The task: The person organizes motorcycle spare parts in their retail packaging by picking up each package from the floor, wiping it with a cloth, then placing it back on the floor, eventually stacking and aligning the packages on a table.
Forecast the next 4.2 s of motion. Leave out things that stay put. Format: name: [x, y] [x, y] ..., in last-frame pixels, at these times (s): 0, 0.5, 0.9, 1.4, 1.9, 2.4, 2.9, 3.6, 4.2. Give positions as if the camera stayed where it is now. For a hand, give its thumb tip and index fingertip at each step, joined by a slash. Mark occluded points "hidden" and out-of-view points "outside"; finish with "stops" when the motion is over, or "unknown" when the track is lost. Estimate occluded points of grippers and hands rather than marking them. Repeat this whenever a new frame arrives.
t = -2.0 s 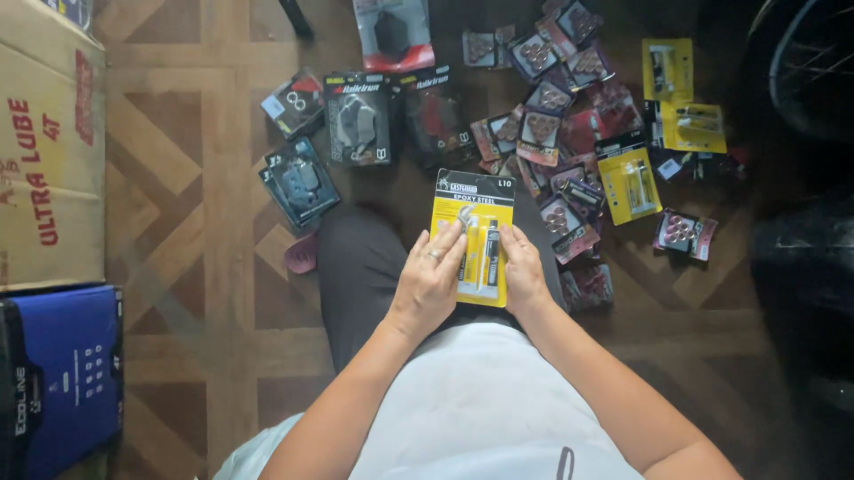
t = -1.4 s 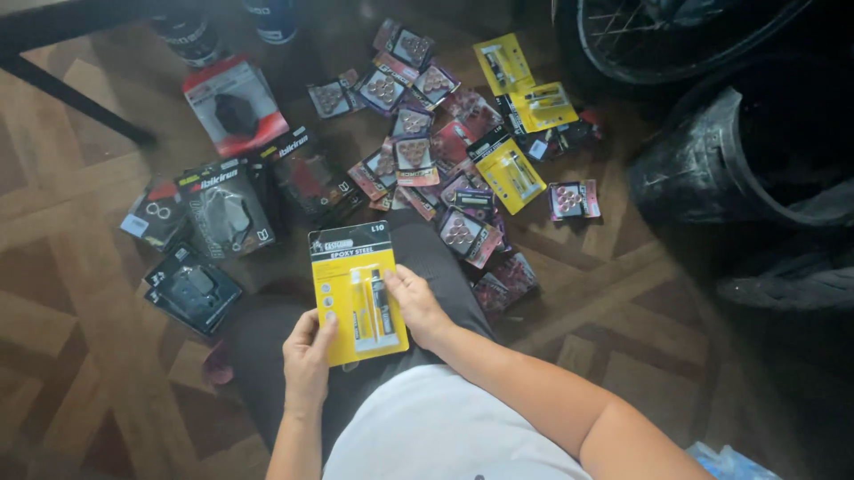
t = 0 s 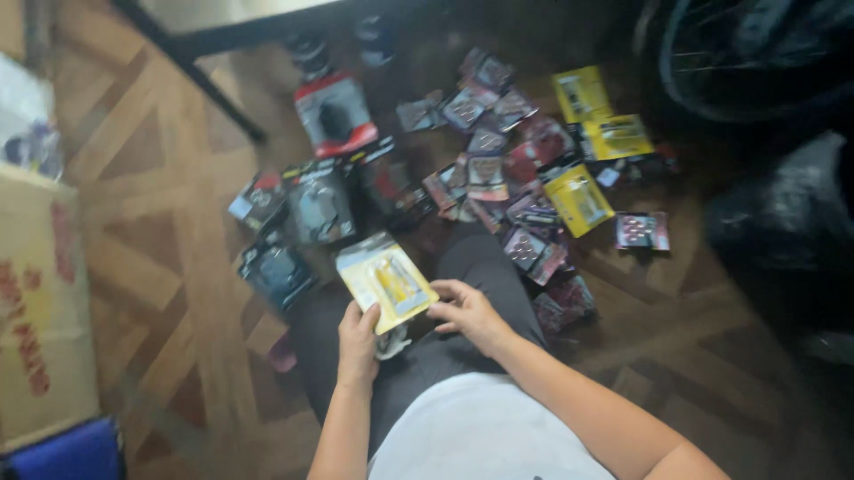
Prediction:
yellow epoxy steel blister pack: [386, 281] [374, 257] [388, 259] [409, 267] [407, 252] stops
yellow epoxy steel blister pack: [576, 196] [576, 196] [576, 196] [576, 196] [557, 198] [501, 229] [444, 289] [408, 309] [402, 334]
small grey-white wiping cloth: [391, 345] [381, 316] [392, 317] [388, 321] [395, 296] [482, 255] [445, 304] [425, 268] [338, 293]
left hand: [374, 303]/[378, 292] [375, 277]/[373, 273] [384, 283]/[385, 277] [395, 297]/[396, 289] [396, 296]/[393, 286] [471, 255]/[481, 239] [435, 352]/[439, 313] [429, 321]/[431, 290] [330, 295]/[340, 282]
right hand: [433, 303]/[430, 282] [427, 292]/[429, 279] [421, 286]/[425, 275] [499, 248]/[499, 246] [562, 229]/[594, 201] [521, 248]/[522, 233] [461, 313]/[456, 292] [435, 338]/[433, 315] [441, 342]/[428, 327]

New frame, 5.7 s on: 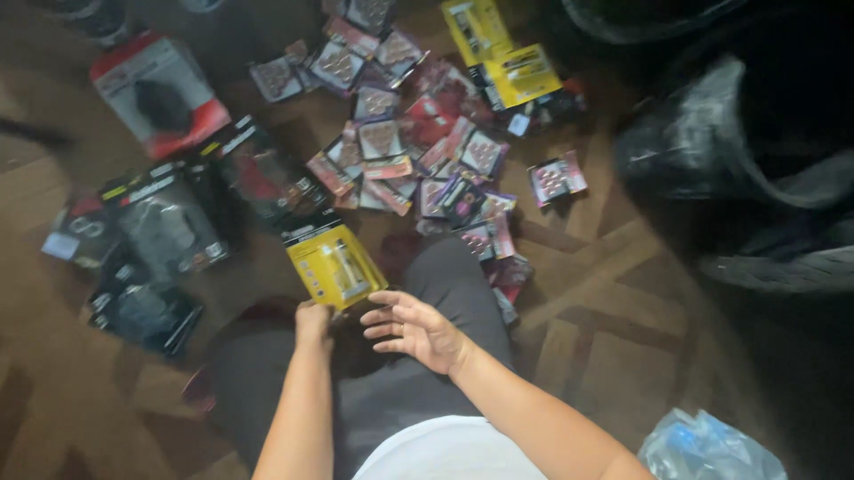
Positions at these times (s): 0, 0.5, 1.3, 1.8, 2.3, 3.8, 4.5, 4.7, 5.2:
yellow epoxy steel blister pack: [519, 76] [519, 76] [519, 76] [520, 78] [479, 149] [378, 410] [322, 416] [337, 412] [349, 363]
small grey-white wiping cloth: [335, 317] [331, 308] [324, 292] [321, 300] [340, 243] outside outside hidden hidden
left hand: [331, 301]/[337, 295] [355, 307]/[350, 311] [341, 283]/[322, 291] [330, 290]/[319, 295] [341, 263]/[340, 248] outside [327, 470]/[333, 445] [347, 473]/[351, 436] [329, 409]/[331, 397]
right hand: [399, 310]/[375, 298] [390, 305]/[367, 296] [512, 136]/[511, 137] [513, 105]/[510, 113] [504, 175]/[501, 171] [443, 439]/[446, 430] [414, 418]/[407, 383] [381, 449]/[375, 410] [378, 403]/[378, 374]

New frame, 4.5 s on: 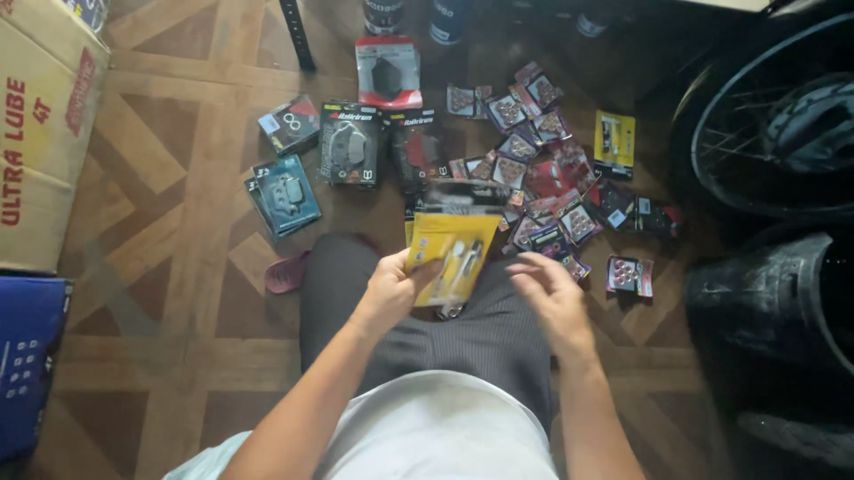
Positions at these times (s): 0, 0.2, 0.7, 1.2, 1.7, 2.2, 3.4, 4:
yellow epoxy steel blister pack: [451, 247] [453, 261] [457, 255] [450, 237] [445, 231] [437, 227] [422, 230] [422, 230]
yellow epoxy steel blister pack: [614, 144] [614, 144] [614, 144] [614, 144] [614, 144] [614, 144] [614, 139] [492, 197]
small grey-white wiping cloth: [448, 309] hidden hidden hidden [423, 233] [418, 207] [411, 248] [559, 172]
left hand: [441, 279]/[450, 269] [451, 292]/[459, 278] [435, 269]/[436, 266] [444, 242]/[437, 238] [439, 236]/[419, 227] [432, 212]/[415, 196] [415, 259]/[413, 253] [539, 212]/[567, 193]
right hand: [517, 280]/[520, 258] [476, 298]/[479, 276] [472, 285]/[475, 273] [470, 246]/[490, 234] [454, 232]/[475, 224] [448, 231]/[462, 218] [603, 162]/[619, 170] [517, 253]/[529, 237]

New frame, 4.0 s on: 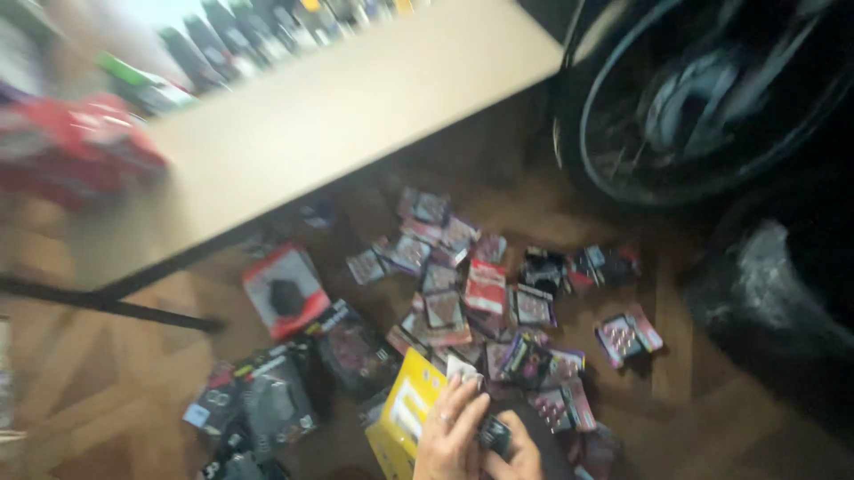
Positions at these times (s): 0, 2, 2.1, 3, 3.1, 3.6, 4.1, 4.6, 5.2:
yellow epoxy steel blister pack: [424, 404] hidden hidden [403, 452] [408, 445] [395, 429] [393, 410] [392, 424] [386, 404]
small grey-white wiping cloth: [462, 372] hidden hidden hidden hidden outside hidden hidden hidden

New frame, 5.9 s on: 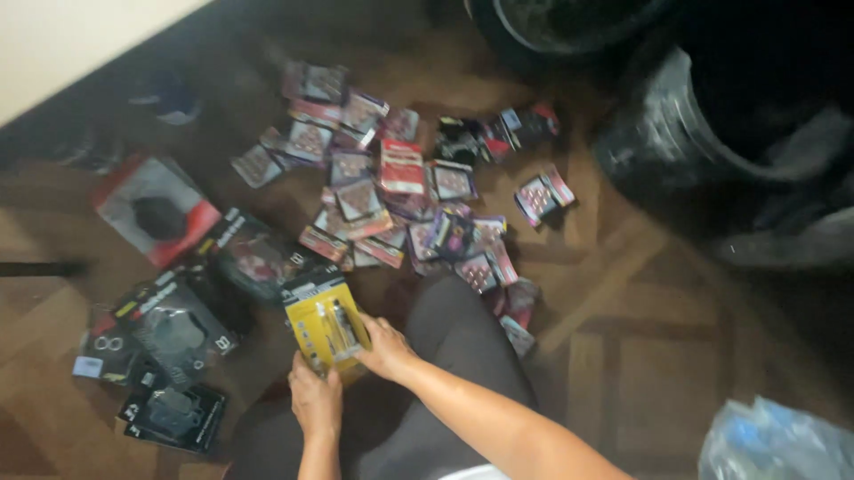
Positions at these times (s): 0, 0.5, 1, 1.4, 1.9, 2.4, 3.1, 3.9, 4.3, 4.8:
yellow epoxy steel blister pack: [327, 320] [325, 321] [331, 323] [334, 327] [331, 330] [325, 346] [339, 402] outside outside outside
small grey-white wiping cloth: [318, 365] [326, 373] [313, 390] [307, 408] hidden hidden [327, 476] hidden hidden hidden
left hand: [332, 368]/[297, 352] [338, 369]/[312, 356] [323, 387]/[295, 373] [297, 428]/[299, 408] [335, 346]/[301, 361] [331, 375]/[302, 348] [341, 432]/[311, 397] outside outside outside
right hand: [357, 355]/[363, 311] [354, 353]/[360, 308] [358, 355]/[370, 309] [361, 352]/[374, 314] [353, 331]/[380, 311] [350, 376]/[347, 318] [373, 433]/[343, 366] outside outside outside/[414, 454]

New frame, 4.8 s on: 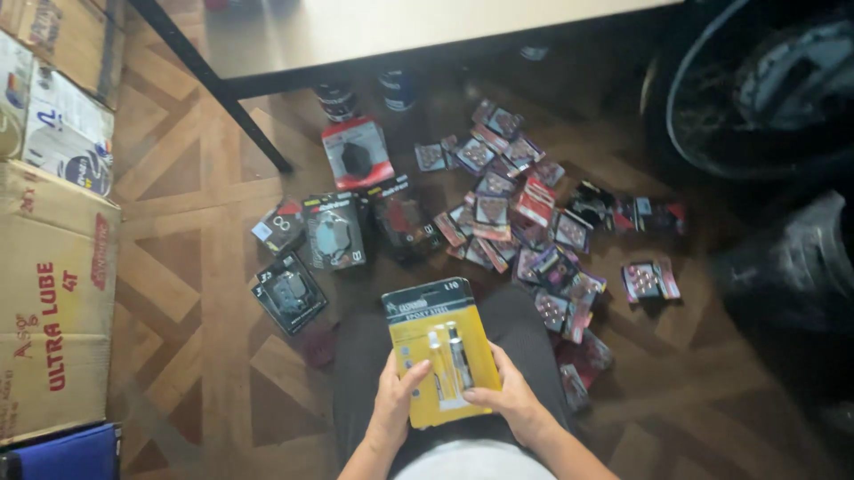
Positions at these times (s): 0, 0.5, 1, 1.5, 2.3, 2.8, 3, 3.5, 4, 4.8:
yellow epoxy steel blister pack: [440, 352] [403, 201] [502, 33] outside outside [607, 8] outside outside outside outside
small grey-white wiping cloth: hidden hidden [452, 100] [515, 57] [540, 27] [515, 12] [530, 0] stops
left hand: [423, 362]/[422, 341] [389, 218]/[387, 204] [478, 50]/[474, 32] [534, 5]/[525, 5] outside outside outside outside stops
right hand: [466, 397]/[472, 342] [433, 236]/[437, 204] [522, 61]/[523, 47] [582, 14]/[591, 24] [560, 63]/outside [597, 53]/outside [619, 42]/outside [597, 30]/outside [616, 12]/outside [671, 6]/outside

